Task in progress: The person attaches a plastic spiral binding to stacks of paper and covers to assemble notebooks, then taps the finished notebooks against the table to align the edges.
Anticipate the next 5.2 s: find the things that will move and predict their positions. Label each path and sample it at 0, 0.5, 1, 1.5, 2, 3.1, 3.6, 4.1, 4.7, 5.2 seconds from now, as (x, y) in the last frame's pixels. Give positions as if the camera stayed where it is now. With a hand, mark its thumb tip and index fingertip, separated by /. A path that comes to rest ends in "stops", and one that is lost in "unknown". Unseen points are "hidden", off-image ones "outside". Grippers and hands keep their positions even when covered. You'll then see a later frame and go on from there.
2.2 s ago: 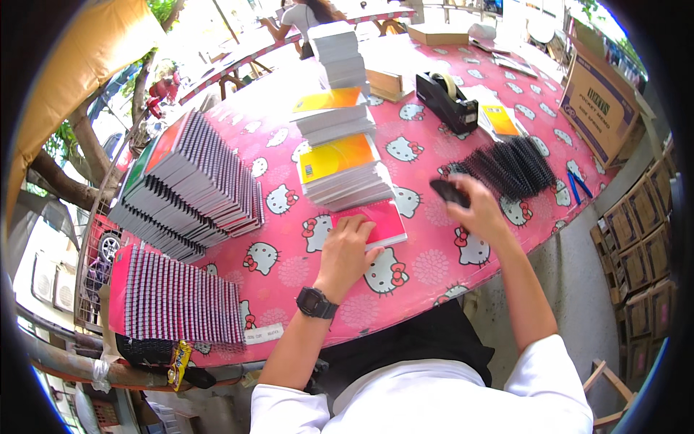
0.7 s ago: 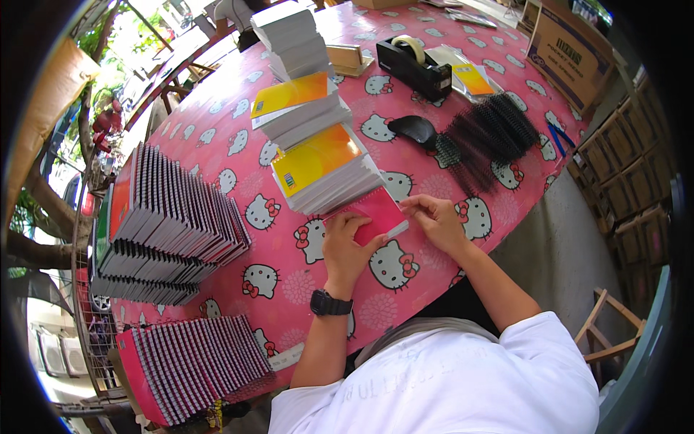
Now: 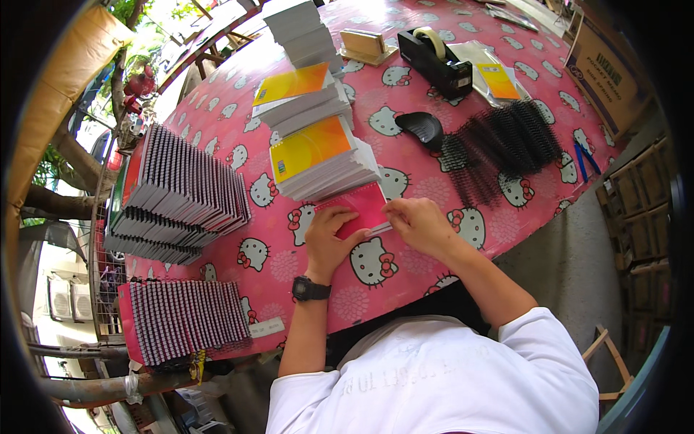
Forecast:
black curved hand tool: (421, 128) (421, 128) (421, 128) (421, 128) (421, 128) (412, 130) (406, 134) (403, 258) (400, 284) (369, 281)
pink notebook: (356, 212) (360, 221) (355, 247) (356, 246) (358, 249) (347, 256) (358, 256) (362, 271) (364, 278) (348, 273)
black spiral coil: hidden hidden hidden (454, 154) (426, 223) (420, 252) (425, 247) hidden hidden (361, 271)
left hand: (367, 232)/(353, 215) (364, 227)/(359, 212) (348, 257)/(363, 233) (365, 249)/(368, 233) (368, 252)/(366, 241) (390, 261)/(386, 244) (392, 261)/(385, 251) (381, 281)/(371, 273) (377, 285)/(366, 274) (359, 280)/(332, 253)
right hand: (389, 214)/(387, 206) (378, 198)/(383, 187) (413, 214)/(411, 200) (448, 167)/(458, 162) (411, 236)/(398, 225) (412, 136)/(404, 117) (403, 152)/(406, 127) (419, 277)/(405, 255) (407, 287)/(401, 262) (389, 285)/(382, 261)

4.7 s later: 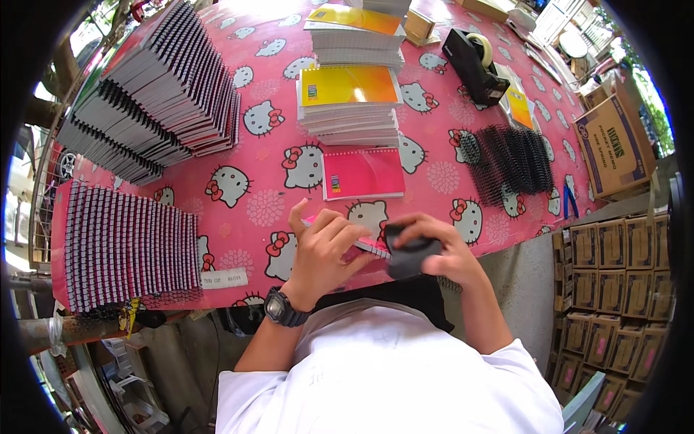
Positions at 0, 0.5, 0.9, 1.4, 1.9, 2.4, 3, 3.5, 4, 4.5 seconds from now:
black curved hand tool: (410, 254) (381, 243) (382, 235) (403, 166) (424, 165) (424, 165) (424, 165) (419, 164) (441, 155) (441, 155)
pink notebook: (356, 241) (341, 232) (353, 227) (377, 233) (359, 219) (361, 221) (47, 238) (72, 235) (57, 244) (57, 244)
pink notebook: (363, 174) (363, 174) (363, 174) (363, 174) (363, 174) (363, 174) (363, 174) (363, 174) (375, 170) (347, 206)
black spiral coil: hidden (348, 234) (351, 224) (382, 224) (365, 214) (361, 218) (23, 250) (81, 238) (66, 247) (66, 247)
left hand: (370, 252)/(366, 236) (355, 241)/(331, 204) (356, 244)/(335, 222) (363, 233)/(344, 212) (368, 222)/(352, 213) (359, 227)/(340, 221) (43, 276)/(36, 264) (51, 272)/(50, 258) (358, 181)/(367, 157) (359, 207)/(357, 172)
right hand: (418, 258)/(402, 233) (404, 251)/(387, 226) (379, 230)/(373, 209) (394, 190)/(410, 150) (369, 222)/(373, 200) (368, 229)/(369, 212) (385, 183)/(389, 147) (419, 184)/(429, 153) (399, 185)/(402, 167) (469, 159)/(474, 152)

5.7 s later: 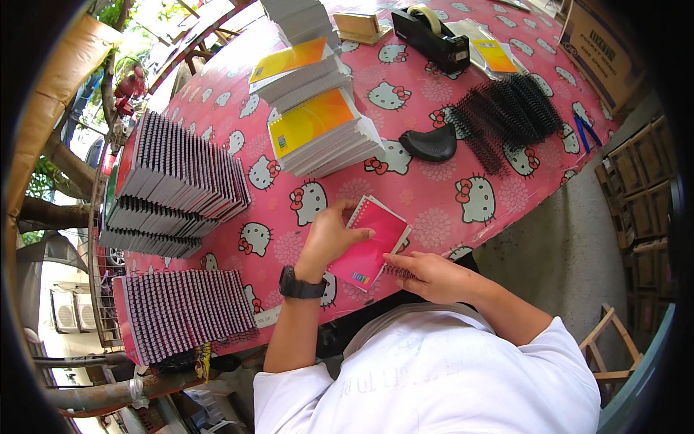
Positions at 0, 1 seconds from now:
pink notebook: (367, 242) (351, 227)
black spiral coil: (399, 271) (411, 207)
left hand: (370, 232)/(357, 207) (381, 228)/(378, 214)
right hand: (401, 281)/(387, 257) (410, 213)/(402, 194)

